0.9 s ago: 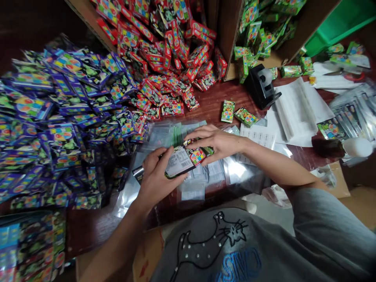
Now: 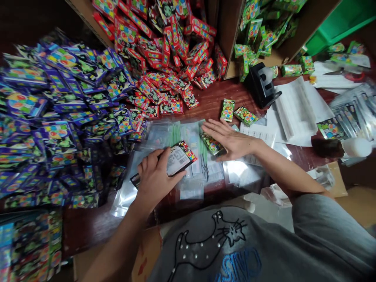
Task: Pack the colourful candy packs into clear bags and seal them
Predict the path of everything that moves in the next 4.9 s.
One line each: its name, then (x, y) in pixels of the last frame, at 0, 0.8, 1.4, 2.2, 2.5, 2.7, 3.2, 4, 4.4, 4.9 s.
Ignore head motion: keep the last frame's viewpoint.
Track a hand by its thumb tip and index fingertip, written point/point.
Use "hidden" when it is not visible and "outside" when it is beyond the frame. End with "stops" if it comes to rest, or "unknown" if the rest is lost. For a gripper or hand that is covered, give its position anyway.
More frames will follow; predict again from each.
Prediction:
clear bag with printed header: (173, 162) (202, 172) (213, 183) (209, 180) (210, 183) (211, 184) (215, 184) (232, 183) (242, 180) (240, 176)
red candy pack: (186, 152) (194, 149) hidden hidden hidden hidden hidden hidden hidden hidden
green candy pack: (211, 143) (214, 133) (210, 148) (205, 157) hidden hidden hidden hidden hidden hidden
white sticker sheet: (258, 137) (258, 137) (258, 137) (258, 137) (258, 137) (258, 137) (258, 137) (258, 137) (258, 137) (255, 146)
left hand: (183, 170)/(173, 148) (193, 163)/(183, 144) (207, 172)/(199, 157) (200, 173)/(186, 157) (194, 170)/(183, 160) (194, 167)/(186, 162) (201, 163)/(197, 160) (229, 168)/(220, 166) (241, 162)/(237, 162) (243, 157)/(240, 158)
right hand: (214, 162)/(198, 130) (209, 136)/(201, 114) (206, 151)/(202, 143) (215, 165)/(209, 154) (215, 167)/(215, 157) (217, 167)/(221, 156) (225, 165)/(220, 159) unknown

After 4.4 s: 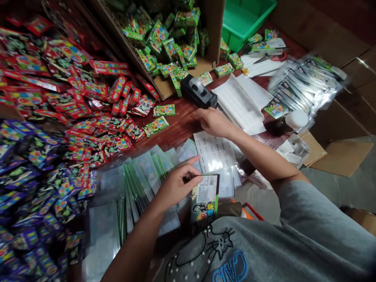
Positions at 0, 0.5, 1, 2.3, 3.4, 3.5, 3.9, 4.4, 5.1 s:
clear bag with printed header: (206, 197) (206, 191) (205, 193) (188, 212) (166, 221) (162, 228) (173, 233) (162, 255) (160, 260)
left hand: (200, 178)/(197, 179) (204, 170)/(202, 172) (202, 171)/(200, 172) (185, 189)/(180, 188) (159, 228)/(147, 224) (160, 227)/(140, 216) (165, 231)/(155, 214) (147, 230)/(151, 225) (156, 238)/(153, 235)
right hand: (202, 123)/(193, 118) (196, 134)/(199, 136) (196, 135)/(192, 129) (189, 185)/(167, 162) (168, 195)/(179, 152) (166, 204)/(174, 159) (178, 207)/(187, 178) (165, 222)/(167, 174) (170, 226)/(156, 184)

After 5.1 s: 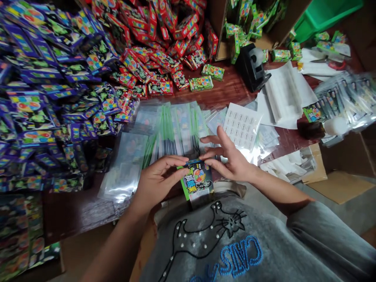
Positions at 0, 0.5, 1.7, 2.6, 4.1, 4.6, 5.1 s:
clear bag with printed header: (197, 182) (198, 184) (153, 191) (87, 194) (87, 194) (134, 176) outside
glossy multicoloured striped sheet: hidden hidden outside (31, 259) (25, 265) (57, 239) (48, 254)
green printed display box with white-lined lid: (21, 231) (21, 231) (21, 231) (21, 231) (21, 231) (21, 231) outside
left hand: (187, 170)/(185, 167) (189, 168)/(188, 167) outside outside/(0, 239) outside outside outside
right hand: (208, 162)/(213, 120) (197, 163)/(176, 135) (162, 163)/(161, 152) (71, 243)/(61, 234) (167, 163)/(126, 138) (174, 152)/(138, 155) outside

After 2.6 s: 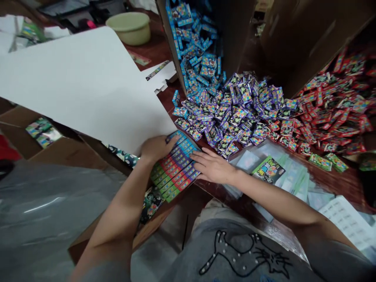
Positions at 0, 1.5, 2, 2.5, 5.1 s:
clear bag with printed header: (266, 174) (266, 174) (260, 180) (152, 142) hidden
glossy multicoloured striped sheet: (175, 166) (180, 168) (172, 164) (182, 172) (167, 158)
left hand: (178, 136)/(168, 144) (180, 151)/(170, 144) (173, 140)/(163, 145) (170, 151)/(169, 152) (112, 148)/(148, 145)
right hand: (196, 178)/(195, 169) (273, 189)/(276, 160) (270, 185)/(249, 165) (177, 146)/(162, 127) (169, 165)/(168, 148)

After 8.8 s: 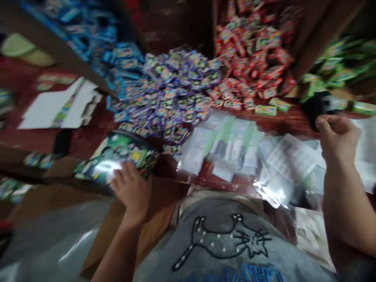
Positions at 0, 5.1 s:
right hand: (307, 117)/(298, 120) (76, 163)/(58, 169)

